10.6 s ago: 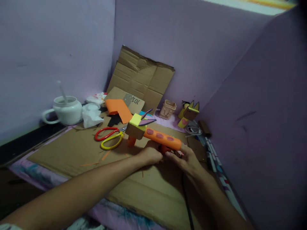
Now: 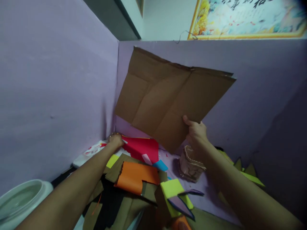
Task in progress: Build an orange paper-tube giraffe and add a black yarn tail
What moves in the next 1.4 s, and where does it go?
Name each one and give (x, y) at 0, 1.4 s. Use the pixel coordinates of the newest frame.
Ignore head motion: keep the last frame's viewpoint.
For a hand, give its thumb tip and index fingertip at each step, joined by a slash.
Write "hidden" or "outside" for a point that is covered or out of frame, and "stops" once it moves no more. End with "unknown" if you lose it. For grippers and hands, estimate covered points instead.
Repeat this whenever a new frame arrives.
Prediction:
large folded cardboard sheet: (168, 97) (144, 125)
right hand: (183, 116)/(190, 115) (171, 124)/(172, 126)

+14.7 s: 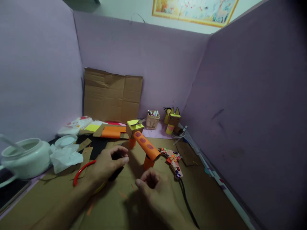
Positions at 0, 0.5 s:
left hand: (130, 158)/(128, 153) (125, 151)/(122, 149)
right hand: (138, 182)/(141, 186) (145, 169)/(147, 160)

